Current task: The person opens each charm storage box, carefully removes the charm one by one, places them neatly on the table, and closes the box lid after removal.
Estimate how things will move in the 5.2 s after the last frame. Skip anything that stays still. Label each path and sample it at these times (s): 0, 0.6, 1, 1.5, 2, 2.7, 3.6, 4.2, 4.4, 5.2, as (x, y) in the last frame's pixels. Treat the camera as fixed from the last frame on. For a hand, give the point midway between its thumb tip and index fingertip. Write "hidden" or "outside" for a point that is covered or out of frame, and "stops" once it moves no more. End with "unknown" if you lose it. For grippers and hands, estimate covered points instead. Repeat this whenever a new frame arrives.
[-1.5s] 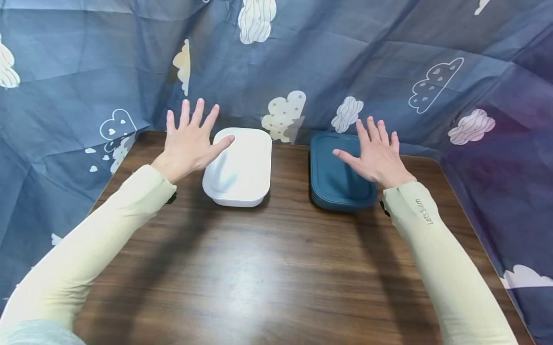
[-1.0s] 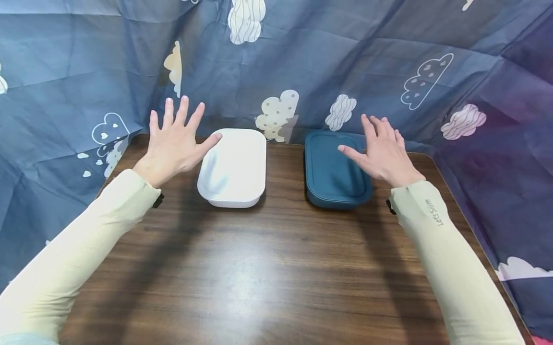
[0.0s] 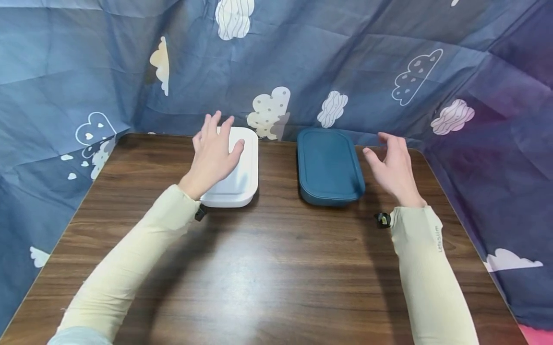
dark teal box lid: (329, 163) (329, 163) (329, 163) (330, 163) (329, 163) (330, 163) (331, 161) (332, 160) (334, 158) (345, 154)
left hand: (246, 129) (288, 158) (300, 175) (308, 180) (312, 181) (313, 182) (314, 182) (314, 180) (315, 180) (321, 178)
right hand: (382, 140) (380, 164) (379, 179) (371, 183) (369, 185) (368, 185) (368, 185) (370, 183) (373, 182) (382, 178)

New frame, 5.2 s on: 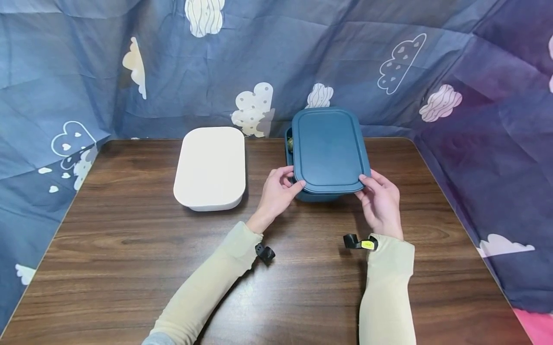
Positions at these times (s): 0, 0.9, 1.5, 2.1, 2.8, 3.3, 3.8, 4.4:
dark teal box lid: (330, 149) (371, 144) (401, 149) (383, 158) (375, 172) (378, 176) stops
left hand: (308, 174) (301, 178) (299, 181) (298, 182) stops
right hand: (369, 171) (408, 173) (443, 171) (406, 180) (374, 198) (370, 206) (369, 208) (364, 208)

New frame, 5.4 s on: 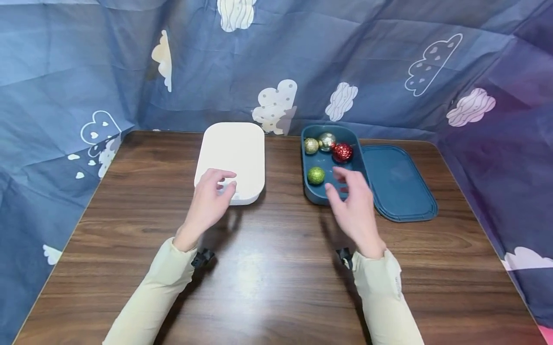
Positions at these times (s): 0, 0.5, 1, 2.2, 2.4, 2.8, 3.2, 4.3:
left hand: (242, 179) (202, 173) (203, 176) (209, 179) (210, 179) (211, 178) (210, 177) (203, 171)
right hand: (338, 177) (284, 189) (272, 181) (266, 182) (266, 182) (267, 181) stops

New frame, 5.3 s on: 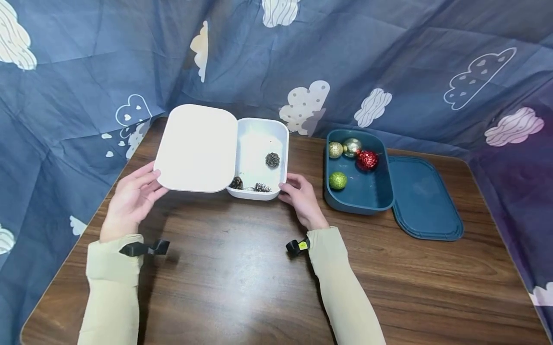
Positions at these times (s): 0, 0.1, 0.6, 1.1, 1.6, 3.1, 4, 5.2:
white box lid: (198, 148) (191, 148) (163, 148) (159, 146) (168, 158) (174, 158) stops
left hand: (172, 167) (163, 167) (142, 162) (151, 152) (192, 176) (199, 185) (202, 185) (244, 167)

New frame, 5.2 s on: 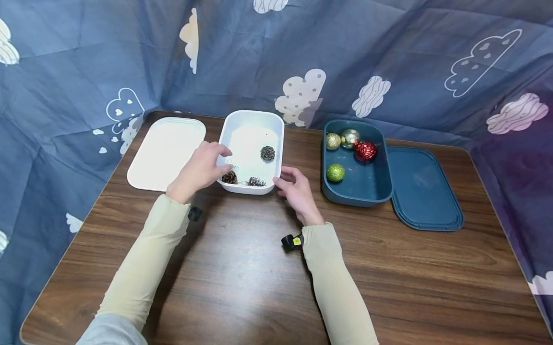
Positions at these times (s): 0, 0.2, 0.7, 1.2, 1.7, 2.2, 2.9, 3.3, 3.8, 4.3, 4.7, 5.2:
brown pine cone charm: (229, 177) (229, 177) (234, 176) (234, 177) (233, 163) (225, 150) (227, 158) (225, 162) (218, 172) (215, 184) (216, 195) (218, 203)
left hand: (239, 161) (247, 170) (245, 178) (247, 179) (248, 163) (243, 151) (239, 158) (237, 163) (230, 173) (228, 185) (228, 196) (230, 205)

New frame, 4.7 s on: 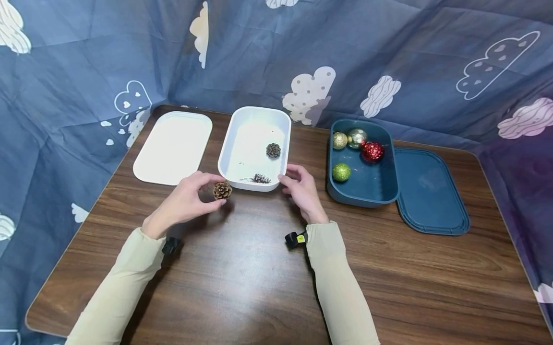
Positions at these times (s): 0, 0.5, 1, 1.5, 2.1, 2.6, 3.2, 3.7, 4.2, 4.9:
brown pine cone charm: (222, 191) (223, 199) (227, 205) (230, 206) (229, 205) (230, 205) stops
left hand: (233, 192) (235, 202) (238, 205) (240, 207) (239, 206) (240, 207) (240, 207) (239, 205) (230, 189) (255, 144)

